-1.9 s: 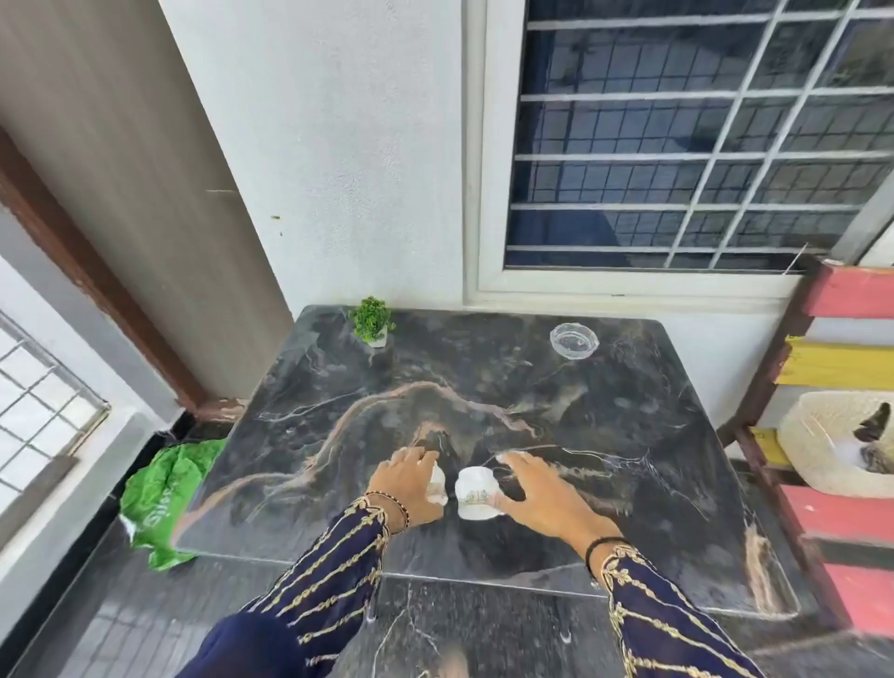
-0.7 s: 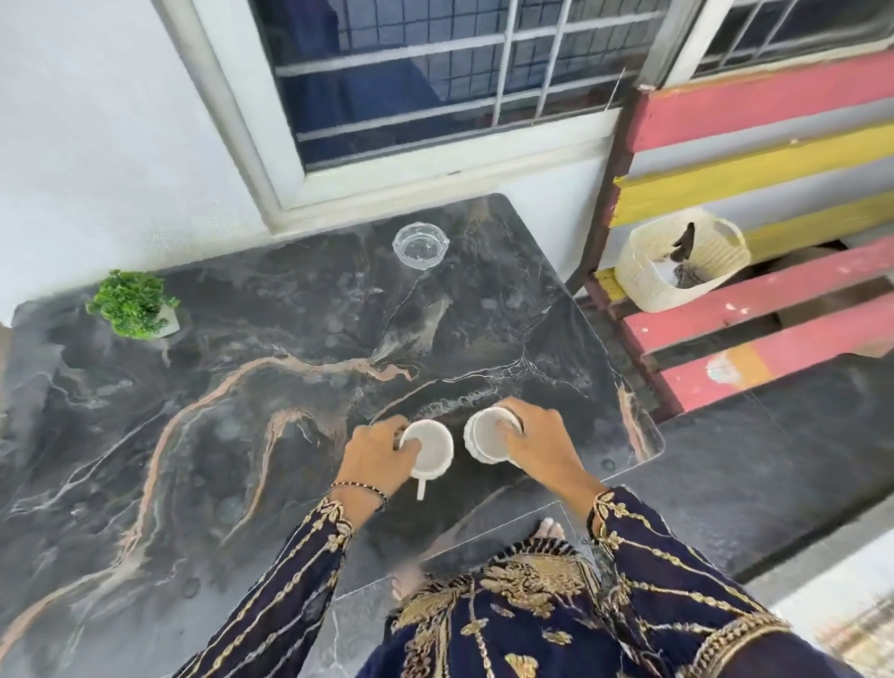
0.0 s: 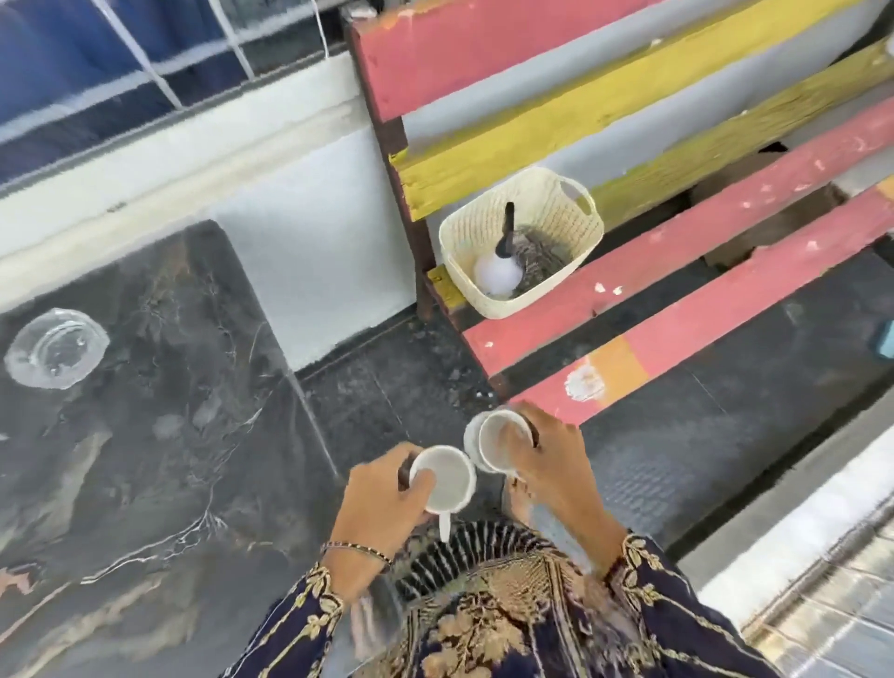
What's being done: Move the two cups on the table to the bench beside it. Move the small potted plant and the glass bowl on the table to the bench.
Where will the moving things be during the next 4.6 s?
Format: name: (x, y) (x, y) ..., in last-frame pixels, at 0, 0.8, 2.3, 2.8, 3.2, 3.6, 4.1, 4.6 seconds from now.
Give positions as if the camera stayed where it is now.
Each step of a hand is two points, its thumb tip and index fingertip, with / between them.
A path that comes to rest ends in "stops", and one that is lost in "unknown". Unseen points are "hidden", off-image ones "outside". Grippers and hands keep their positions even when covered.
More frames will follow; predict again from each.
white cup: (443, 479) (548, 409) hidden hidden hidden hidden hidden (548, 409)
white cup: (499, 440) (593, 382) hidden hidden hidden hidden hidden (594, 384)
small potted plant: outside outside outside outside outside outside outside (27, 491)
clear glass bowl: (57, 348) (57, 348) (57, 348) (57, 348) (57, 348) (44, 352) (86, 365) (237, 422)
left hand: (427, 473)/(436, 466) (540, 404)/(534, 390) outside outside outside outside outside (26, 518)/(8, 489)
right hand: (507, 428)/(494, 418) (604, 385)/(604, 380) outside outside outside (3, 374)/(37, 350) (86, 372)/(100, 358) (264, 419)/(257, 407)

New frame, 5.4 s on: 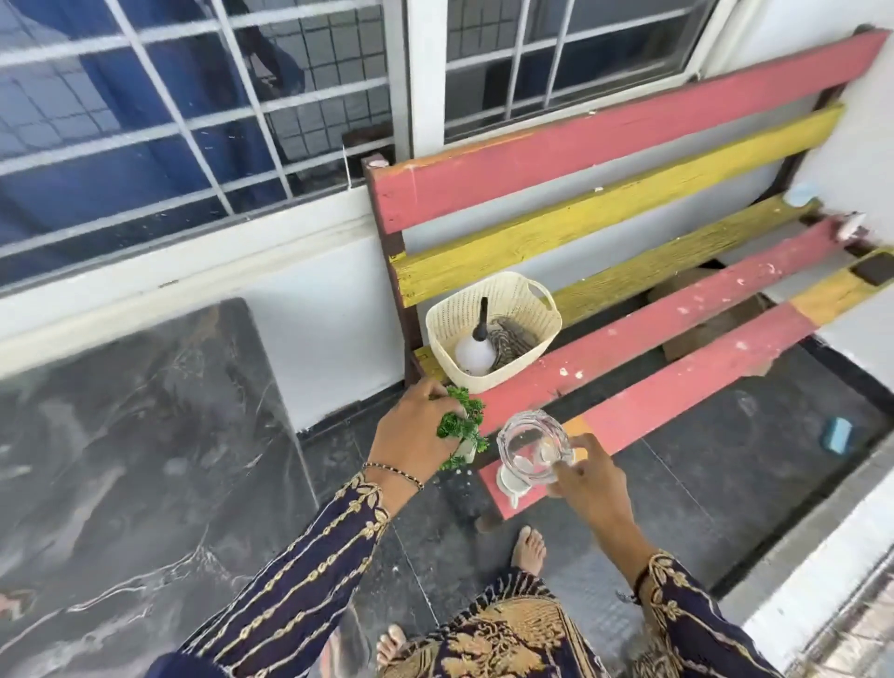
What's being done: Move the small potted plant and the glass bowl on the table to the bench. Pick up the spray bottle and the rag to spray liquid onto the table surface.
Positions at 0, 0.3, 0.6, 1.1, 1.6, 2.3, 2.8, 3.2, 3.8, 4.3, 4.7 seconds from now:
small potted plant: (462, 426) (552, 390) (593, 364) (601, 343) (604, 341) (596, 343) (596, 343) (596, 343) (596, 343) (596, 343) hidden
clear glass bowl: (534, 446) (596, 421) (627, 404) (638, 399) (640, 389) (635, 376) (635, 376) hidden hidden hidden hidden
white spray bottle with black trigger: (476, 347) (476, 347) (476, 347) (476, 347) (476, 347) (476, 347) (484, 324) (512, 296) (528, 282) (451, 314) (243, 499)
striped rag: (511, 341) (511, 341) (511, 341) (511, 341) (511, 341) (511, 341) (511, 341) (506, 347) (489, 320) (377, 318) (105, 664)
left hand: (458, 435)/(462, 416) (551, 398)/(551, 381) (594, 375)/(592, 363) (599, 355)/(602, 342) (607, 355)/(610, 338) (507, 315)/(493, 303) (497, 297)/(489, 315) (511, 356)/(486, 353) (482, 294)/(480, 299) (340, 291)/(345, 305) (50, 536)/(20, 509)
right hand: (560, 466)/(564, 448) (623, 437)/(624, 422) (649, 417)/(650, 405) (658, 412)/(660, 396) (646, 393)/(658, 385) (550, 338)/(554, 324) (482, 330)/(482, 309) (507, 275)/(505, 265) (518, 249)/(516, 248) (426, 254)/(418, 251) (99, 425)/(127, 460)

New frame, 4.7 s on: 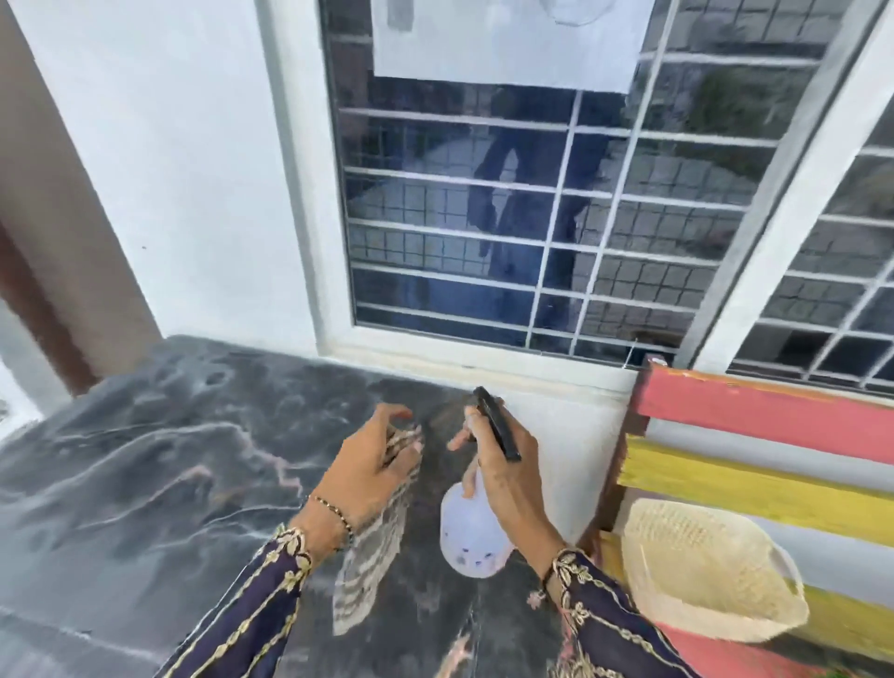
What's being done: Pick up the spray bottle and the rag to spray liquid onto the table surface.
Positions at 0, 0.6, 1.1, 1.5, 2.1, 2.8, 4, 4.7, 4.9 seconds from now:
white spray bottle with black trigger: (478, 510) (295, 452) (226, 400) (188, 404) (165, 407) (160, 444) (82, 520) (166, 465) (208, 438)
striped rag: (376, 538) (214, 536) (151, 472) (44, 451) outside outside outside outside outside
left hand: (417, 446)/(414, 425) (317, 468)/(303, 414) (246, 418)/(230, 387) (113, 402)/(85, 409) outside outside outside outside outside
right hand: (470, 409)/(462, 436) (276, 340)/(276, 379) (210, 310)/(203, 345) (157, 325)/(167, 371) (152, 330)/(162, 374) (115, 356)/(157, 409) (3, 421)/(41, 485) (132, 364)/(157, 424) (195, 344)/(209, 398)

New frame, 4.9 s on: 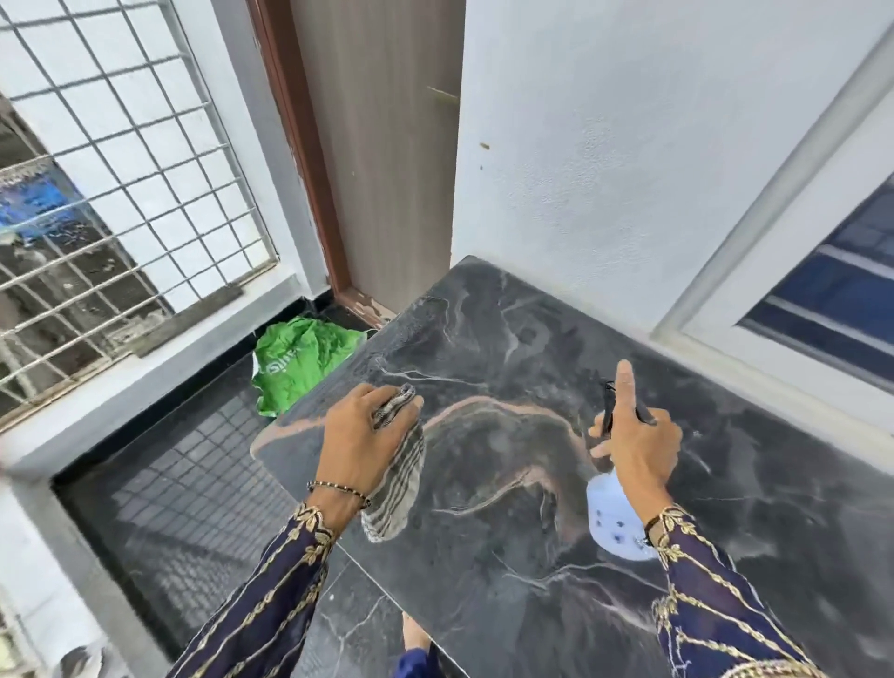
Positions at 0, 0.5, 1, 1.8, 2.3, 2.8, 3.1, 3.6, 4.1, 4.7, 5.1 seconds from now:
white spray bottle with black trigger: (619, 499) (694, 496) (753, 561) outside outside outside outside outside outside outside outside
striped rag: (395, 468) (455, 432) (479, 463) (396, 573) (352, 621) (482, 655) (560, 643) (741, 595) (787, 601) outside outside
left hand: (419, 401)/(408, 400) (486, 374)/(481, 371) (510, 401)/(500, 396) (426, 488)/(412, 477) (400, 539)/(391, 529) (546, 586)/(539, 570) (625, 578)/(616, 567) (783, 530)/(779, 525) (816, 542)/(812, 539) (836, 653)/(819, 637) outside
right hand: (628, 364)/(604, 428) (732, 370)/(690, 425) (749, 411)/(702, 463) (634, 527)/(614, 573) (624, 653)/outside outside outside outside outside outside outside

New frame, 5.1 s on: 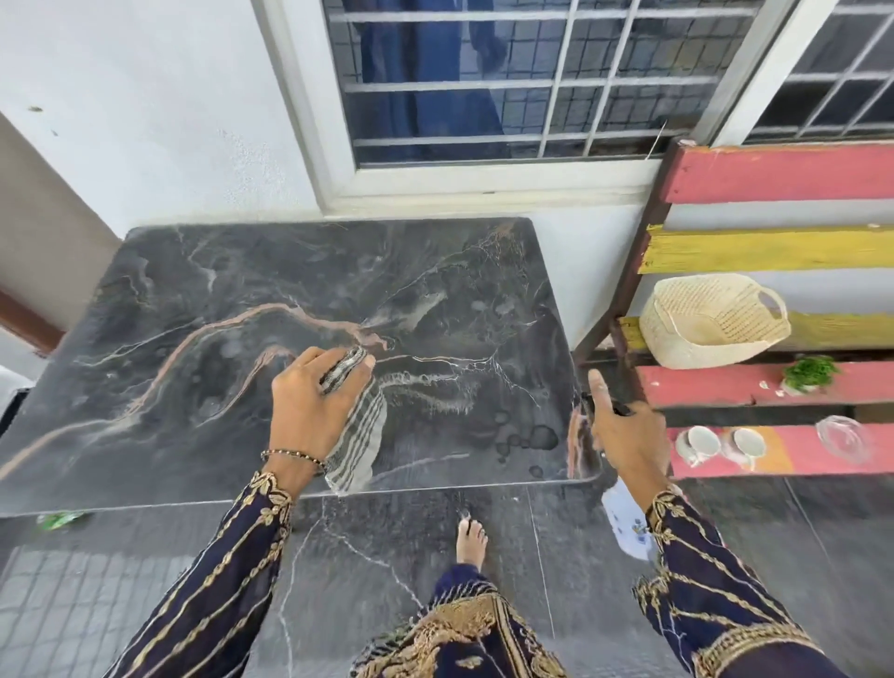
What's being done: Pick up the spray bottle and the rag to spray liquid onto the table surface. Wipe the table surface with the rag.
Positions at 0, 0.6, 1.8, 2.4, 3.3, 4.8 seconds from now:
white spray bottle with black trigger: (626, 503) (589, 577) (731, 275) (696, 306) (718, 294) hidden
striped rag: (355, 426) (317, 450) (669, 283) (650, 302) (629, 318) (108, 399)
left hand: (368, 358)/(362, 358) (317, 373)/(314, 379) (677, 247)/(668, 250) (654, 282)/(650, 283) (636, 286)/(633, 279) (42, 432)/(54, 411)
right hand: (593, 370)/(602, 418) (531, 430)/(545, 488) (696, 261)/(709, 267) (675, 307)/(701, 301) (636, 314)/(630, 282) (108, 413)/(121, 408)

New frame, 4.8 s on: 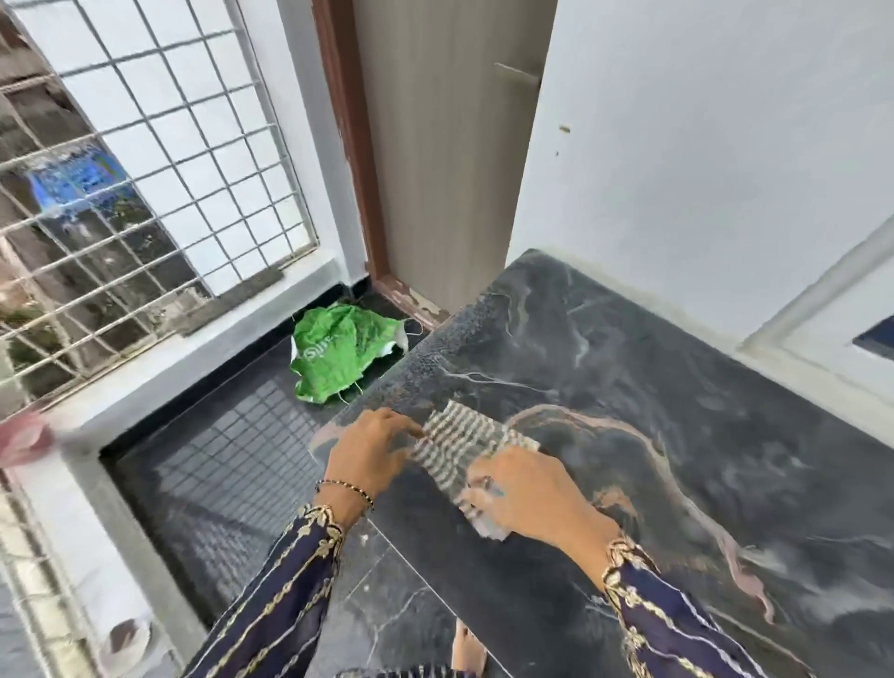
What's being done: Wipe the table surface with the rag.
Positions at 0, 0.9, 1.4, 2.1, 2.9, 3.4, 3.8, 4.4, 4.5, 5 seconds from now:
striped rag: (471, 459) (367, 429) (412, 462) (483, 332) (542, 276) (595, 311) (517, 367) (448, 552) (464, 561) (567, 444)
left hand: (409, 452)/(427, 436) (295, 391)/(307, 389) (324, 400)/(334, 400) (446, 371)/(450, 342) (468, 380)/(475, 312) (468, 381)/(471, 318) (458, 366)/(454, 339) (414, 447)/(419, 421) (428, 456)/(435, 428) (538, 440)/(524, 395)
right hand: (468, 481)/(470, 470) (316, 438)/(327, 405) (366, 469)/(377, 432) (450, 330)/(451, 306) (513, 266)/(519, 249) (554, 303)/(569, 282) (476, 363)/(476, 344) (398, 574)/(393, 527) (418, 583)/(409, 535) (529, 445)/(526, 413)

